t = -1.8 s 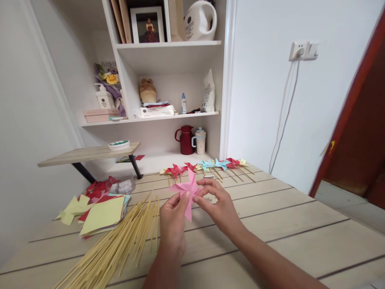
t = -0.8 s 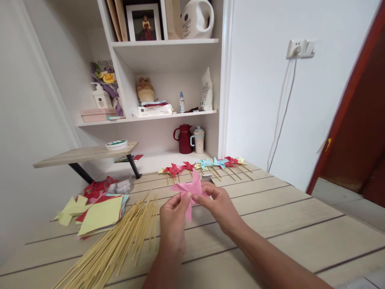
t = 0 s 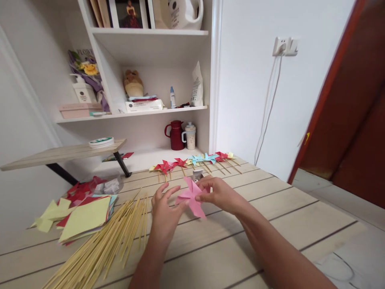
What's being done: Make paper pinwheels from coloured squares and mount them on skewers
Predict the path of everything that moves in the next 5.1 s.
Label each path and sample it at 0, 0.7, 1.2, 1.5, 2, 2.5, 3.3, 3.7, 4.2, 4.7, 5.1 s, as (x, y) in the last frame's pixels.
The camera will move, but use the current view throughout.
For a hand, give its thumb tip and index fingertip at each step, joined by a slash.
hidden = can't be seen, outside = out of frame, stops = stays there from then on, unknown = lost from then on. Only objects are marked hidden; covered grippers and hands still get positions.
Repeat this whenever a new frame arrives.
pink paper pinwheel: (192, 195) (192, 206) (185, 198) (183, 195) (183, 194) (184, 194) (186, 192) (187, 190) (186, 192) stops
left hand: (188, 199)/(180, 189) (199, 206)/(195, 208) (186, 196)/(186, 199) (182, 194)/(183, 195) (184, 194)/(185, 196) (185, 195)/(185, 197) (188, 195)/(187, 194) unknown
right hand: (196, 198)/(200, 201) (195, 207)/(197, 208) (194, 182)/(191, 172) (187, 196)/(188, 199) (187, 196)/(189, 199) (187, 195)/(196, 200) (188, 193)/(190, 197) (190, 192)/(190, 195) (189, 193)/(189, 195) (189, 192)/(188, 193) (188, 193)/(190, 197)

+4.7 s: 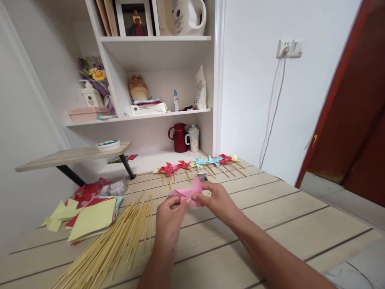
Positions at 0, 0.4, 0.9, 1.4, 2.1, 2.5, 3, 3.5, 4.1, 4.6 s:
pink paper pinwheel: (190, 193) (189, 195) (186, 195) (183, 194) (166, 193) (162, 190) (169, 192) (170, 193) (173, 194) (173, 193)
left hand: (193, 198)/(191, 201) (192, 198)/(191, 203) (188, 197)/(188, 203) (183, 196)/(182, 196) (167, 195)/(168, 199) (162, 193)/(161, 195) (170, 194)/(168, 195) (172, 195)/(169, 196) (175, 195)/(172, 196) (176, 196)/(173, 196)
right hand: (193, 195)/(192, 196) (192, 195)/(195, 200) (193, 190)/(198, 200) (200, 180)/(196, 185) (201, 185)/(201, 197) (221, 168)/(215, 175) (209, 185)/(209, 182) (207, 188)/(206, 186) (208, 193)/(207, 193) (206, 196)/(206, 194)

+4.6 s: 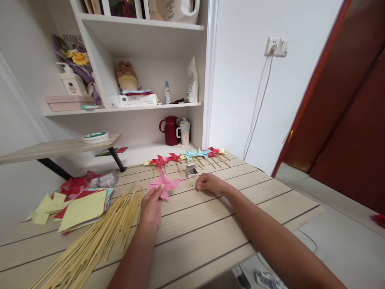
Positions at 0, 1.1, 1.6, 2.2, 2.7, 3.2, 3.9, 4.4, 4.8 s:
pink paper pinwheel: (164, 184) (167, 185) (167, 186) (167, 187) (166, 187) (176, 187) (177, 186) stops
left hand: (166, 186)/(163, 186) (169, 186)/(167, 187) (169, 187)/(167, 186) (169, 187)/(167, 188) (168, 187)/(167, 188) (176, 188)/(175, 188) (179, 190)/(179, 192) stops
right hand: (194, 185)/(194, 184) (197, 189)/(197, 190) (200, 193)/(197, 191) (200, 194)/(198, 191) (198, 182)/(197, 181) (184, 183)/(182, 178) (181, 186)/(182, 188) stops

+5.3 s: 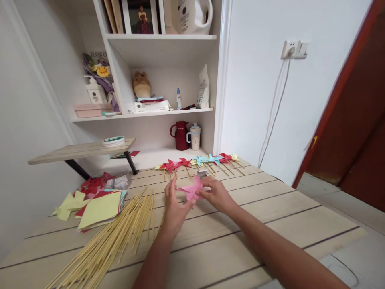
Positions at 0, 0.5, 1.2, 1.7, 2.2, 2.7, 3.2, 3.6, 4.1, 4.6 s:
pink paper pinwheel: (192, 190) (190, 192) (190, 191) (190, 193) (188, 191) (178, 188) (182, 189) (182, 187) (179, 189) (177, 188)
left hand: (193, 199)/(177, 178) (189, 197)/(189, 194) (190, 195)/(189, 192) (191, 194)/(190, 194) (187, 194)/(187, 191) (176, 191)/(175, 188) (180, 192)/(179, 189) (179, 191)/(179, 188) (178, 191)/(177, 189) (177, 190)/(175, 189)
right hand: (196, 191)/(197, 194) (195, 193)/(195, 195) (195, 192)/(195, 194) (195, 192)/(194, 193) (194, 190)/(193, 189) (215, 192)/(216, 193) (213, 202)/(211, 198) (214, 202)/(213, 200) stops

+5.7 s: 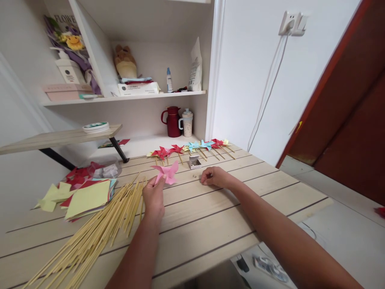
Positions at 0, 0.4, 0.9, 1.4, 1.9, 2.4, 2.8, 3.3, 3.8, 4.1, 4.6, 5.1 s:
right hand: (205, 185)/(203, 184) (205, 186)/(203, 184) (204, 187)/(203, 184) (204, 186)/(203, 184) (204, 184)/(204, 185) (184, 180)/(186, 183) (167, 179)/(168, 179) (175, 177)/(176, 179) (172, 179)/(174, 181) (174, 177)/(175, 181) (175, 177)/(175, 180) (175, 176)/(177, 179)

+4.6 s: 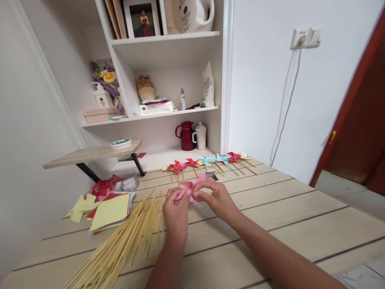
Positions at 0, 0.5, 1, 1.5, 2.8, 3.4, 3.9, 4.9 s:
pink paper pinwheel: (191, 189) (192, 188) (191, 188) (179, 189) (197, 193) (197, 193) (199, 190) (195, 193)
left hand: (190, 191)/(189, 191) (191, 190)/(189, 190) (189, 190)/(189, 190) (180, 189)/(180, 191) (197, 195)/(196, 193) (200, 195)/(198, 194) (195, 192)/(193, 189) (196, 194)/(195, 194)
right hand: (194, 192)/(194, 196) (194, 192)/(196, 195) (194, 192)/(195, 195) (203, 209)/(199, 211) (198, 191)/(201, 195) (199, 191)/(202, 195) (201, 186)/(202, 190) (197, 190)/(200, 196)

